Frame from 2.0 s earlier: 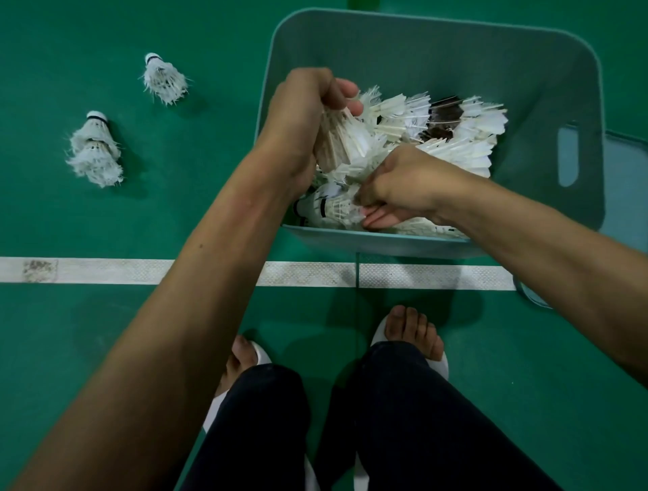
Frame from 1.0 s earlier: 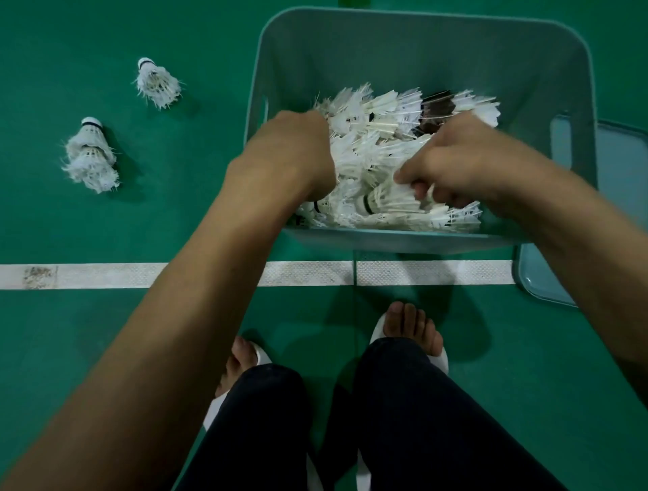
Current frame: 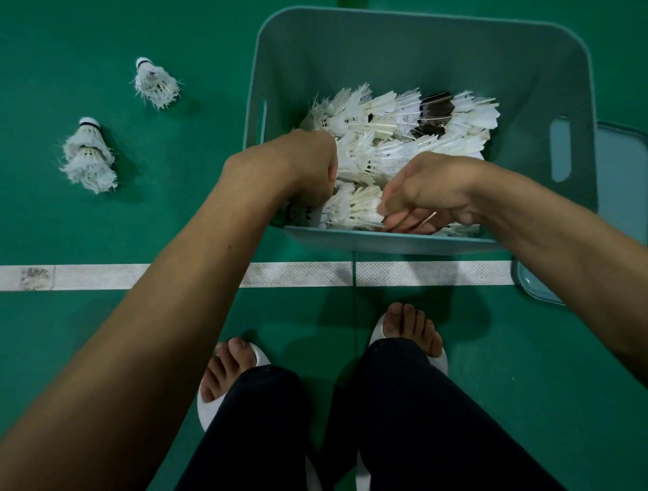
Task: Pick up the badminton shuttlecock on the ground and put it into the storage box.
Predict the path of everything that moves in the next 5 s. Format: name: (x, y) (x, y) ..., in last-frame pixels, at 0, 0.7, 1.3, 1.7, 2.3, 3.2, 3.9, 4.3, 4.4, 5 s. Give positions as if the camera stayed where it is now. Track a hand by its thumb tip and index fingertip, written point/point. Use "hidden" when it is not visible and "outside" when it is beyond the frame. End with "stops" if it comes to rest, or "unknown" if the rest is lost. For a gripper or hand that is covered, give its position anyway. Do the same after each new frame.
white feather shuttlecock: (156, 84) (156, 84) (156, 84) (156, 84) (145, 89) (337, 32) (401, 202) (397, 207) (394, 206) (404, 205)
white feather shuttlecock: (87, 139) (87, 139) (87, 139) (87, 139) (120, 104) outside (373, 113) (373, 107) (371, 106) (419, 133)
white feather shuttlecock: (90, 170) (90, 170) (90, 170) (90, 170) (121, 181) (274, 40) (195, 160) stops
white feather shuttlecock: hidden hidden (186, 266) (204, 235) (56, 121) outside (356, 102) (356, 96) (353, 96) (397, 98)
left hand: (315, 187)/(326, 196) (317, 217)/(318, 183) (207, 71)/(215, 71) (219, 254)/(196, 234) (117, 128)/(74, 140) outside (390, 134)/(353, 118) (390, 126)/(355, 115) (389, 122)/(353, 116) (438, 112)/(394, 89)
right hand: (379, 212)/(381, 212) (374, 196)/(384, 203) (339, 69)/(342, 101) (180, 34)/(199, 31) (151, 107)/(150, 106) (357, 55)/(373, 29) (416, 192)/(408, 188) (395, 197)/(396, 191) (392, 195)/(397, 187) (450, 107)/(439, 150)

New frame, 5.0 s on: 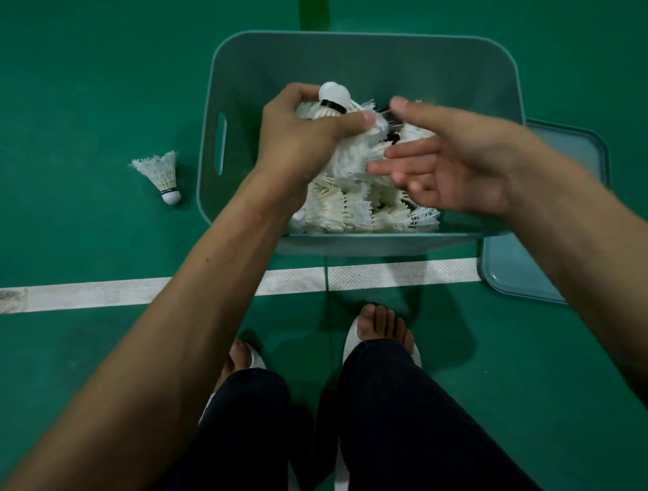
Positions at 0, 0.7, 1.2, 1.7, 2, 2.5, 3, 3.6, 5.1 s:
white feather shuttlecock: (359, 142) (383, 204) (374, 208) (377, 209) hidden hidden hidden hidden hidden
white feather shuttlecock: (160, 176) (160, 176) (160, 176) (160, 176) (160, 176) (160, 176) (160, 176) (173, 53) hidden
white feather shuttlecock: (329, 111) (316, 130) (362, 163) (402, 147) (419, 194) (385, 204) (380, 204) hidden hidden
left hand: (377, 122)/(339, 102) (312, 94)/(319, 111) (336, 175)/(334, 157) (372, 189)/(373, 151) (347, 208)/(372, 192) (354, 198)/(369, 190) (185, 202)/(142, 203) (203, 94)/(187, 88) (430, 167)/(426, 154)
right hand: (383, 117)/(384, 157) (397, 197)/(403, 197) (386, 206)/(387, 203) (422, 140)/(426, 136) (437, 178)/(439, 172) (397, 201)/(399, 198) (415, 119)/(427, 144) (343, 124)/(343, 120) (493, 120)/(510, 151)

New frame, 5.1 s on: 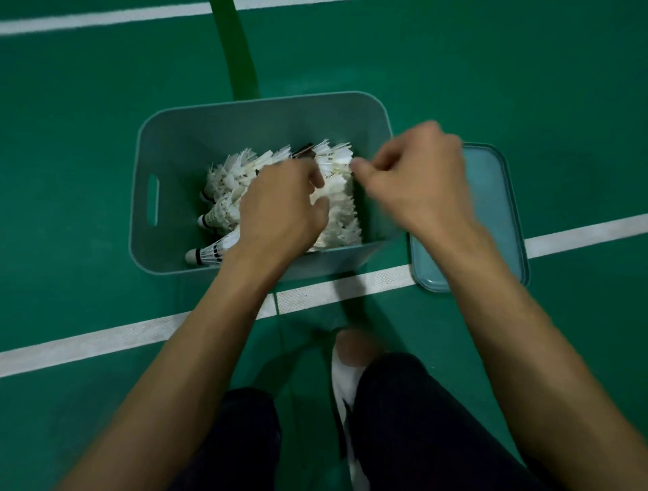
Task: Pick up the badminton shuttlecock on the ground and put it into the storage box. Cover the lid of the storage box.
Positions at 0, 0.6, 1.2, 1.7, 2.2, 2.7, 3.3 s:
teal plastic box lid: (481, 213) (463, 214) (547, 222) (280, 179) (284, 180) (282, 173) (281, 182)
left hand: (326, 196)/(323, 186) (440, 312)/(442, 275) (450, 277)/(454, 251) (128, 220)/(110, 200) (147, 192)/(143, 201) (140, 172)/(127, 202) (138, 191)/(127, 192)
right hand: (354, 156)/(380, 176) (513, 278)/(533, 279) outside/(631, 211) (401, 157)/(410, 138) (385, 133)/(390, 130) (378, 116)/(382, 118) (372, 138)/(384, 97)

